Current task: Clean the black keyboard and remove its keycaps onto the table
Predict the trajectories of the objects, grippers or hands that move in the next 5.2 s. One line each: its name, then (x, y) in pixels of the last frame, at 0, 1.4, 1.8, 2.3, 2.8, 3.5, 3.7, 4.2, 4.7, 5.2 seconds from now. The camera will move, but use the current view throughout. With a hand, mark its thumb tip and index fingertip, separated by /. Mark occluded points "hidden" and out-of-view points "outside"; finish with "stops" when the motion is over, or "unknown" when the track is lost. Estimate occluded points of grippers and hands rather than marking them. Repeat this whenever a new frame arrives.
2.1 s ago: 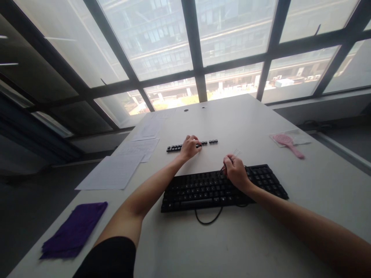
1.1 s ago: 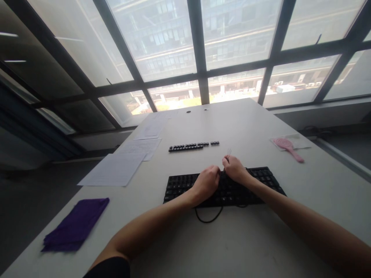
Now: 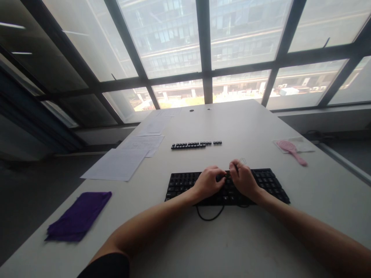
black keycap: hidden (226, 176) (226, 176) (226, 176) (226, 172) (208, 152) (208, 147) (204, 144) (208, 145) (208, 145)
left hand: (225, 178)/(228, 177) (228, 181)/(229, 176) (228, 181)/(229, 177) (229, 180)/(229, 178) (227, 176)/(228, 173) (209, 152)/(210, 153) (209, 149)/(209, 149) (207, 147)/(207, 146) (222, 167)/(226, 167) (232, 178)/(232, 178)
right hand: (230, 165)/(229, 170) (230, 160)/(230, 167) (231, 159)/(231, 166) (231, 159)/(231, 166) (235, 156)/(234, 163) (234, 155)/(234, 161) (234, 155)/(233, 161) (233, 155)/(233, 161) (236, 154)/(235, 161) (231, 160)/(232, 165)

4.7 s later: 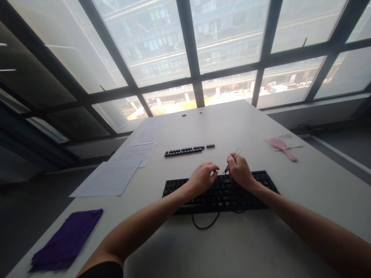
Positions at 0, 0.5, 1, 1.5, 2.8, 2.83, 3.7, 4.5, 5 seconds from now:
keycap puller: (228, 166) (228, 165) (234, 168) (233, 171) (233, 169) (233, 169) (232, 169) (238, 161) (240, 164)
black keycap: hidden hidden (228, 179) (226, 178) (210, 151) (210, 152) (204, 150) stops
left hand: (216, 171)/(220, 170) (227, 182)/(227, 181) (227, 183)/(228, 181) (227, 182)/(228, 179) (209, 153)/(209, 152) (209, 152)/(209, 152) (205, 150)/(205, 150) (228, 177)/(228, 180) (229, 178)/(234, 179)
right hand: (228, 156)/(228, 164) (225, 163)/(227, 168) (229, 165)/(230, 172) (233, 161)/(233, 169) (232, 161)/(232, 169) (232, 161)/(232, 169) (231, 161)/(231, 168) (243, 151)/(241, 159) (235, 161)/(236, 167)

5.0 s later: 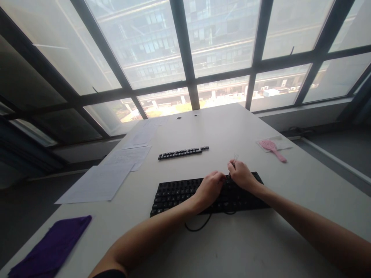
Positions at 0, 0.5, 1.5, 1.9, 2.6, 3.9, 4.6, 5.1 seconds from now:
keycap puller: (232, 166) (227, 166) (237, 173) (238, 171) stops
black keycap: hidden hidden (230, 179) (230, 175) (207, 150) stops
left hand: (223, 180)/(227, 181) (223, 180)/(227, 183) (231, 184)/(233, 179) (229, 180)/(234, 177) (206, 152)/(208, 151) (198, 141)/(201, 139) (197, 147)/(198, 148) (197, 146)/(198, 147)
right hand: (229, 163)/(229, 169) (224, 165)/(224, 170) (235, 165)/(235, 172) (240, 161)/(239, 168) (238, 161)/(237, 167) stops

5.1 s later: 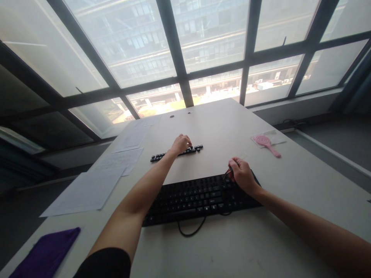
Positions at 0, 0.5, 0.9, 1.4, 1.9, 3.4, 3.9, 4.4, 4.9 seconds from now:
left hand: (191, 146)/(192, 147) (192, 147)/(191, 147) (191, 145)/(191, 147) (191, 145)/(192, 148) (192, 144)/(193, 148) (195, 145)/(196, 149) (207, 154)/(208, 160) (222, 179)/(227, 180) (223, 179)/(226, 180)

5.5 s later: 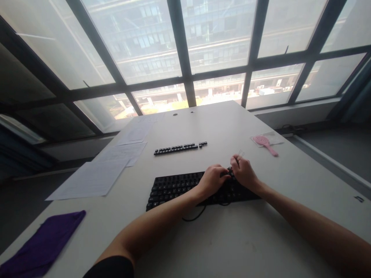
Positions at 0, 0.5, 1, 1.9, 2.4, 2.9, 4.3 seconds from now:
keycap puller: (234, 164) (228, 159) (232, 165) (232, 165) (232, 165) (234, 164) (233, 161)
black keycap: hidden hidden hidden (228, 173) (228, 173) (226, 170) (204, 146)
left hand: (230, 177)/(231, 174) (222, 170)/(228, 172) (223, 173)/(227, 176) (231, 178)/(230, 175) (230, 177)/(229, 178) (228, 172)/(229, 175) (205, 147)/(205, 148)
right hand: (231, 158)/(232, 165) (225, 158)/(227, 164) (228, 163)/(227, 167) (229, 158)/(230, 163) (231, 158)/(231, 164) (234, 155)/(234, 160) (234, 153)/(234, 157)

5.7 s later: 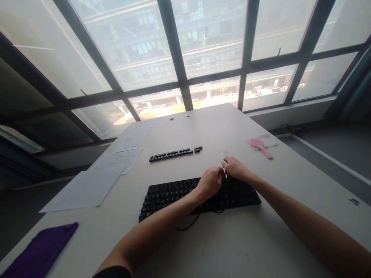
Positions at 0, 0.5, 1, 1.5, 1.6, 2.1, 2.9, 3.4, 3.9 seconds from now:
keycap puller: (225, 164) (229, 170) (231, 170) (233, 169) (232, 168) (232, 168) (234, 164) (231, 162) (234, 167)
black keycap: hidden hidden (225, 176) (220, 173) (209, 161) (202, 151) stops
left hand: (221, 173)/(224, 177) (226, 180)/(226, 181) (228, 180)/(230, 177) (220, 173)/(221, 170) (211, 163)/(212, 161) (203, 152)/(204, 152) (213, 156)/(214, 154) (225, 174)/(230, 176) (228, 170)/(232, 170)
right hand: (223, 163)/(224, 168) (225, 167)/(224, 171) (231, 161)/(231, 168) (233, 159)/(233, 164) (233, 159)/(233, 164) (232, 158)/(231, 164) (236, 154)/(235, 161) (229, 159)/(230, 165) (233, 158)/(235, 164)

